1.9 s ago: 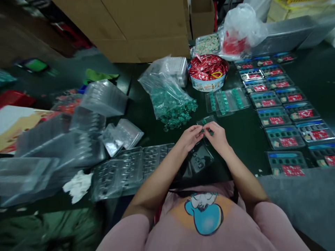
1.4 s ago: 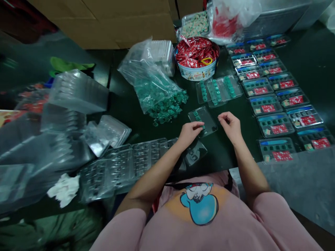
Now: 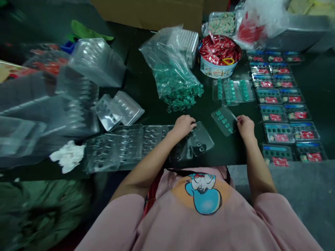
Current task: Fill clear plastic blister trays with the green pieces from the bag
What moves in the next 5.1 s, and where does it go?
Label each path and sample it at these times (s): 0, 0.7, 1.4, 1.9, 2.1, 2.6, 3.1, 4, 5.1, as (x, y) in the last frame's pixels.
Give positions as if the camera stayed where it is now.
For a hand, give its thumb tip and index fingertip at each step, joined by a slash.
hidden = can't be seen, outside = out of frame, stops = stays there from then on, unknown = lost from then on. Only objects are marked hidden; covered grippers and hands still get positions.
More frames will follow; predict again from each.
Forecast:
clear blister tray: (225, 121) (243, 119) stops
clear blister tray: (200, 139) (214, 124) (205, 120) stops
small green piece: (230, 130) (242, 128) stops
small green piece: hidden hidden hidden (189, 101) (195, 102) (203, 102) (201, 104) (204, 110) (207, 109)
left hand: (195, 125)/(195, 124) (212, 109)/(214, 111) (188, 105)/(191, 100) (184, 102)/(188, 98) (194, 101)/(194, 99) (202, 104)/(201, 100) (200, 103)/(199, 100) (206, 107)/(205, 103) (205, 111)/(206, 109)
right hand: (240, 122)/(237, 119) (257, 125)/(253, 122) (211, 121)/(206, 120) (194, 105)/(189, 99) (196, 107)/(194, 102) (203, 105)/(203, 104) (207, 103)/(206, 103) (204, 107)/(206, 109) (212, 109)/(212, 109)

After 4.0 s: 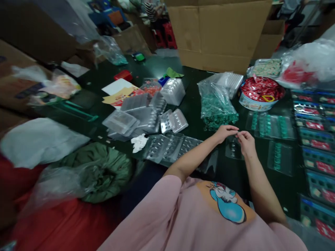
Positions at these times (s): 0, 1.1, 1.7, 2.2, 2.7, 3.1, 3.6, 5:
small green piece: hidden hidden (229, 123) (231, 126) (236, 129) (237, 131) (237, 132) (238, 136)
left hand: (239, 133)/(238, 129) (236, 135)/(238, 134) (231, 134)/(233, 133) (229, 126)/(230, 123) (237, 130)/(233, 130) (238, 131)/(234, 130) (238, 134)/(236, 132) (237, 139)/(238, 137)
right hand: (237, 133)/(239, 134) (244, 135)/(244, 135) (228, 126)/(227, 123) (233, 126)/(232, 123) (238, 129)/(238, 129) (237, 132)/(238, 131) (238, 133)/(238, 132) (239, 137)/(239, 136)

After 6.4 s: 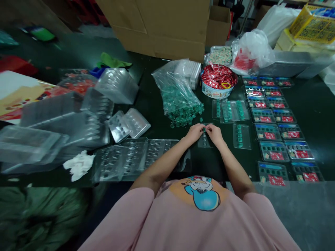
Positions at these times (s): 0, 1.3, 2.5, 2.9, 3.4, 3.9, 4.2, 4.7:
small green piece: hidden (183, 115) (200, 117) (198, 114) (205, 124) (206, 128) (205, 127) (208, 123)
left hand: (203, 131)/(206, 129) (184, 116)/(185, 114) (100, 69)/(91, 63) (185, 115)/(186, 113) (205, 125)/(204, 124) (203, 130)/(205, 128) (202, 131)/(204, 127) (201, 127)/(202, 121)
right hand: (207, 130)/(206, 129) (182, 114)/(184, 113) (201, 119)/(199, 116) (199, 118)/(197, 115) (205, 125)/(205, 122) (207, 130)/(205, 128) (207, 130)/(205, 128) (209, 124)/(208, 122)

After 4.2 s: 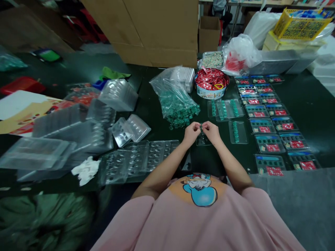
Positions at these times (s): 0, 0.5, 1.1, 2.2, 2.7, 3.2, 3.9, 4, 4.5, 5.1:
small green piece: (201, 126) (204, 122) (201, 125) (204, 132) stops
small green piece: hidden hidden hidden hidden hidden (187, 118) (201, 130) (201, 129) (203, 135) (203, 135)
left hand: (199, 130)/(201, 126) (197, 126)/(198, 120) (200, 129)/(202, 122) (201, 134)/(206, 132) (200, 135)/(202, 134) (188, 121)/(191, 121) (202, 131)/(199, 129) (202, 130)/(199, 128) (203, 138)/(204, 136) (203, 139)/(205, 139)
right hand: (203, 128)/(202, 127) (205, 123)/(204, 121) (204, 126)/(201, 125) (207, 131)/(205, 132) (203, 134)/(201, 133) (205, 133)/(202, 129) (200, 129)/(202, 130) (200, 128)/(202, 130) (205, 136)/(205, 136) (205, 133)/(202, 133)

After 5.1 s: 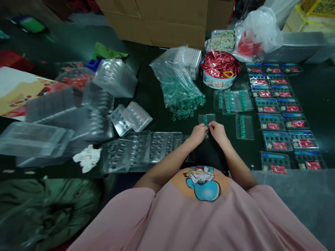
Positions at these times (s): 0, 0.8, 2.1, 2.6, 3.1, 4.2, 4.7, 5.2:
clear blister tray: (207, 126) (207, 126) (207, 126) (207, 126) (209, 126) (214, 130) (228, 116) (241, 103)
small green piece: (206, 117) (206, 117) (206, 117) (206, 117) (208, 116) (212, 121) hidden hidden
small green piece: (206, 121) (206, 121) (206, 121) (206, 121) (208, 120) (213, 125) hidden hidden
small green piece: (207, 125) (207, 125) (207, 125) (207, 125) (208, 125) (214, 129) hidden hidden
small green piece: (207, 128) (207, 131) (207, 131) (208, 130) (208, 129) (216, 134) hidden hidden
small green piece: hidden (196, 112) (206, 124) (208, 131) (208, 134) (217, 139) hidden hidden
left hand: (207, 132)/(209, 132) (194, 116)/(193, 113) (207, 124)/(205, 123) (207, 133)/(207, 130) (208, 136)/(210, 134) (210, 129)/(218, 125) (184, 116)/(185, 112) (127, 95)/(126, 93)
right hand: (210, 126)/(207, 127) (197, 114)/(196, 111) (206, 126)/(208, 125) (210, 132)/(210, 132) (217, 129)/(216, 129) (226, 125)/(221, 120) unknown

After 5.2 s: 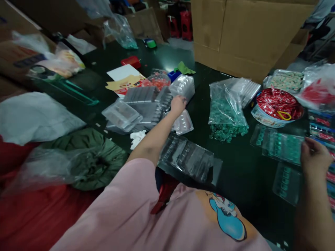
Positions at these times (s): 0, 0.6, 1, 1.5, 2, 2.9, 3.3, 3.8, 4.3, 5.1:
clear blister tray: (212, 170) (212, 170) (212, 172) (226, 160) stops
small green piece: hidden hidden hidden (233, 137) (239, 137) (249, 147) (240, 142) (240, 145) (239, 142) (230, 149)
left hand: (186, 102)/(186, 99) (196, 128)/(195, 126) (209, 169)/(212, 161) (207, 164)/(208, 158) (210, 158)/(212, 153) (250, 147)/(248, 144) (243, 140)/(240, 139) (243, 143)/(239, 142) (240, 143)/(238, 141) (228, 150)/(231, 151)
right hand: (304, 144)/(304, 135) (232, 151)/(230, 149) (225, 159)/(220, 155) (232, 141)/(232, 136) (239, 140)/(238, 137) (249, 148)/(249, 144) (240, 145)/(239, 141) (239, 148)/(238, 143) (242, 146)/(239, 143) (242, 147)/(240, 144)

